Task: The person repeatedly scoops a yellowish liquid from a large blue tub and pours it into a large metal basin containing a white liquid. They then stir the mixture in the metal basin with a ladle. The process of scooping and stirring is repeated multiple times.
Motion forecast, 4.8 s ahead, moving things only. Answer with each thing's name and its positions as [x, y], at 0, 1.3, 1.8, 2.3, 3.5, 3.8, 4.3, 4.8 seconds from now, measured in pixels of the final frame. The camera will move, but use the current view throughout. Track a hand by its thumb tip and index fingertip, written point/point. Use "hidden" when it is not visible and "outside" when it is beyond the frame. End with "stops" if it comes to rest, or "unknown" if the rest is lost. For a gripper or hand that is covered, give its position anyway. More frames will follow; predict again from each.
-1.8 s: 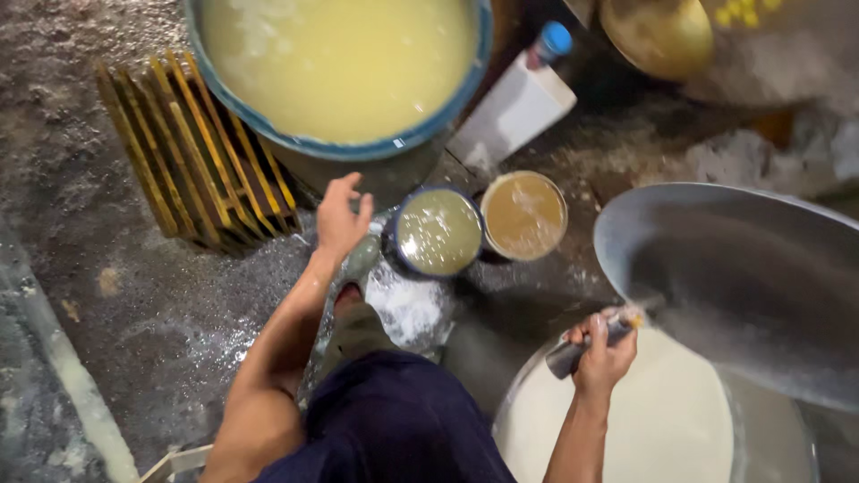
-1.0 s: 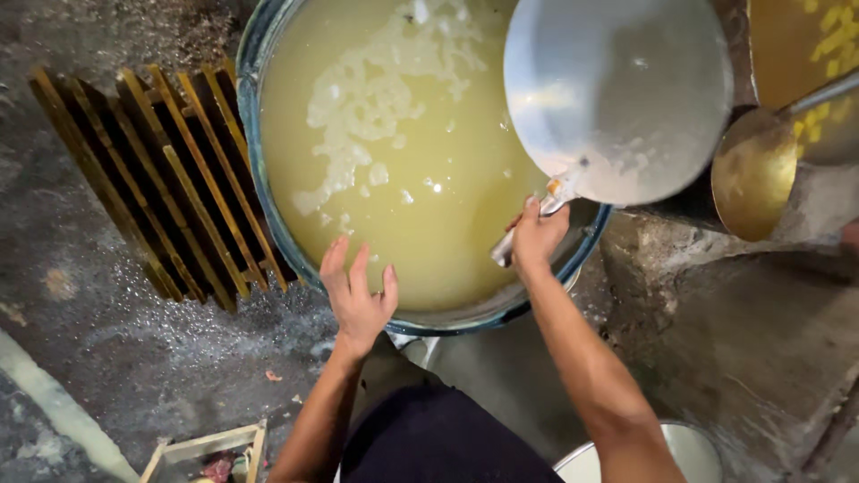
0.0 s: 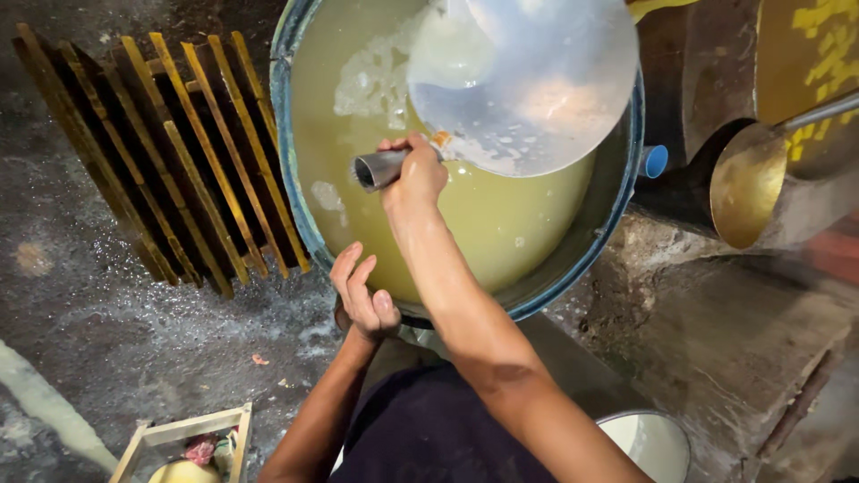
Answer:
large metal ladle with short handle: [517, 83] [656, 281] [720, 122] [508, 63] [727, 406] [719, 446] [685, 436] outside
left hand: [382, 288]/[372, 257] [466, 442]/[464, 418] [506, 255]/[500, 230] [485, 152]/[464, 127] unknown
right hand: [415, 134]/[410, 140] [557, 365]/[580, 350] [632, 226]/[643, 222] [533, 175]/[536, 178] [655, 458]/[655, 468] [640, 457]/[639, 460] [619, 434]/[616, 442] outside

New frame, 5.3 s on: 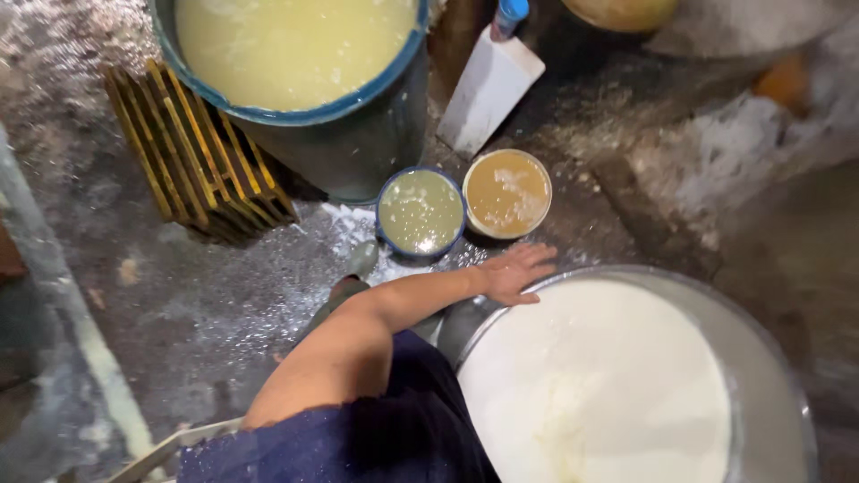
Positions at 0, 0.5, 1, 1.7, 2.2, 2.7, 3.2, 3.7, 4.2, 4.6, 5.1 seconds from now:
large metal ladle with short handle: [690, 407] [732, 293] [553, 98] [408, 156] [442, 117] [646, 257] [735, 410] [719, 408] [714, 447] outside [786, 432]
left hand: [535, 300]/[554, 263] [387, 166]/[368, 138] [368, 181]/[348, 157] [357, 181]/[322, 153] [295, 138]/[256, 113] [334, 118]/[310, 85] [614, 289]/[638, 256] [641, 312]/[666, 279] [636, 300]/[659, 266] [625, 312]/[647, 276] [538, 227]/[547, 198]
right hand: [602, 447]/[601, 444] [594, 349]/[610, 341] [521, 192]/[530, 187] [422, 226]/[427, 229] [456, 211]/[462, 214] [592, 336]/[592, 349] [656, 425]/[654, 429] [661, 421]/[661, 424] [649, 453]/[648, 455] outside [666, 400]/[671, 406]

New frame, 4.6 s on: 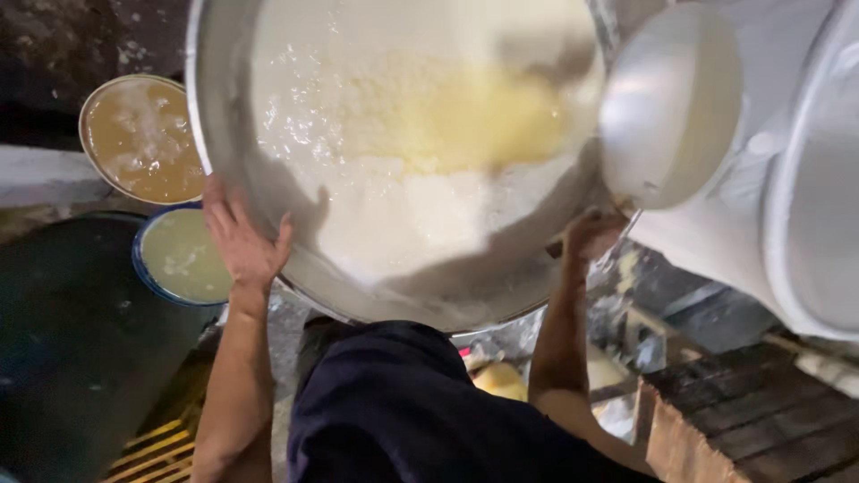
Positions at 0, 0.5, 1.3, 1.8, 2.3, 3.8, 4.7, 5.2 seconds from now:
large metal ladle with short handle: [668, 114] [453, 91] outside [19, 400] outside [459, 60] [590, 130] [616, 92]
left hand: [287, 215]/[233, 181] [142, 336]/[93, 324] [26, 478]/outside outside outside [289, 176]/[244, 146] [284, 184]/[221, 142] [283, 189]/[229, 146]
right hand: [597, 208]/[617, 205] [405, 198]/[415, 195] [73, 261]/[69, 248] [103, 393]/[109, 382] [75, 408]/[90, 399] [443, 146]/[449, 145] [541, 187]/[545, 185] [556, 192]/[584, 189]

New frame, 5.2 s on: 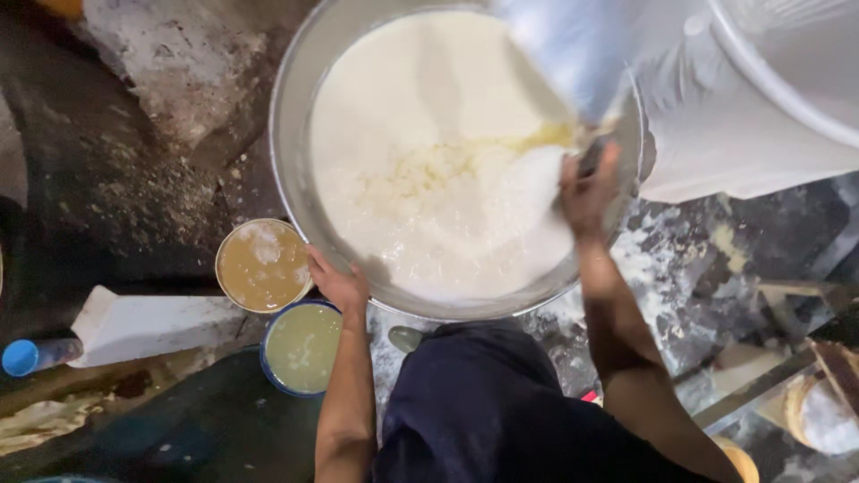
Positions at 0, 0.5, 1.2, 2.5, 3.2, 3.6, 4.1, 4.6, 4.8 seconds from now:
large metal ladle with short handle: [570, 56] [396, 88] [384, 152] [515, 210] [584, 171] [558, 80] [561, 104] [577, 149] [575, 168]
right hand: [569, 157]/[591, 142] [449, 157]/[465, 142] [436, 192]/[439, 179] [555, 234]/[563, 226] [648, 178]/[652, 182] [614, 143]/[631, 123] [561, 164]/[583, 157] [555, 206]/[569, 209] [549, 216]/[560, 221]

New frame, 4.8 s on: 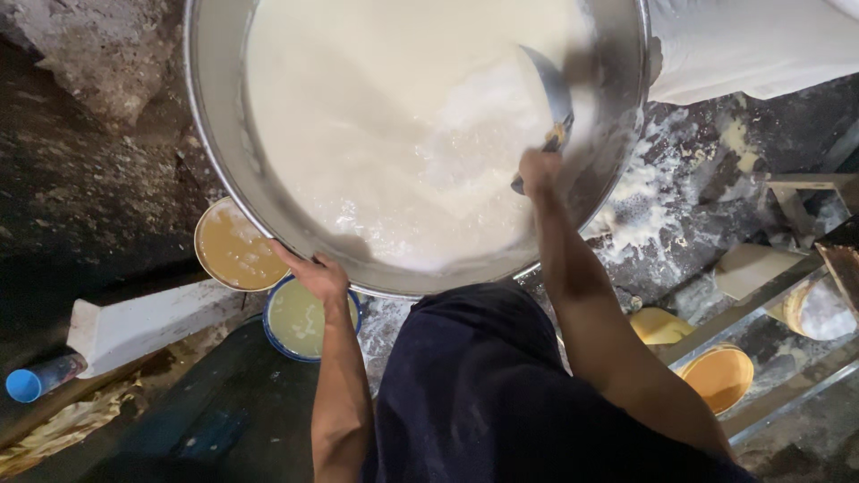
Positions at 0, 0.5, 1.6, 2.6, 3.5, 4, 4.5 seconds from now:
large metal ladle with short handle: [553, 91] [535, 119] [431, 159] [377, 218] [460, 228] [512, 206] [593, 189]
left hand: [316, 256]/[266, 241] [314, 257]/[264, 245] [349, 272]/[306, 257] [363, 271]/[310, 251] [354, 251]/[301, 253] [340, 255]/[285, 252] [346, 234]/[291, 229]
right hand: [531, 153]/[544, 155] [514, 169]/[521, 175] [430, 206]/[449, 173] [425, 246]/[425, 231] [507, 246]/[511, 227] [584, 219]/[585, 204] [710, 202]/[705, 191]

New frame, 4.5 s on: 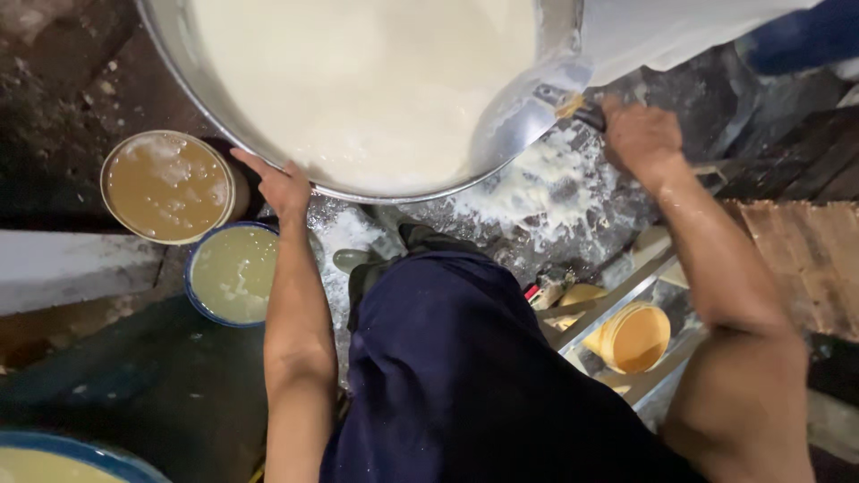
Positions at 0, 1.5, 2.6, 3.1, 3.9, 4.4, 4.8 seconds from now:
large metal ladle with short handle: [528, 114] [499, 31] [426, 42] [356, 33] [307, 92] [378, 116] [439, 122]
right hand: [621, 117]/[617, 112] [494, 101]/[507, 99] [418, 107]/[429, 110] [375, 98]/[389, 88] [362, 132]/[363, 115] [424, 152]/[425, 139] [484, 159]/[486, 145]

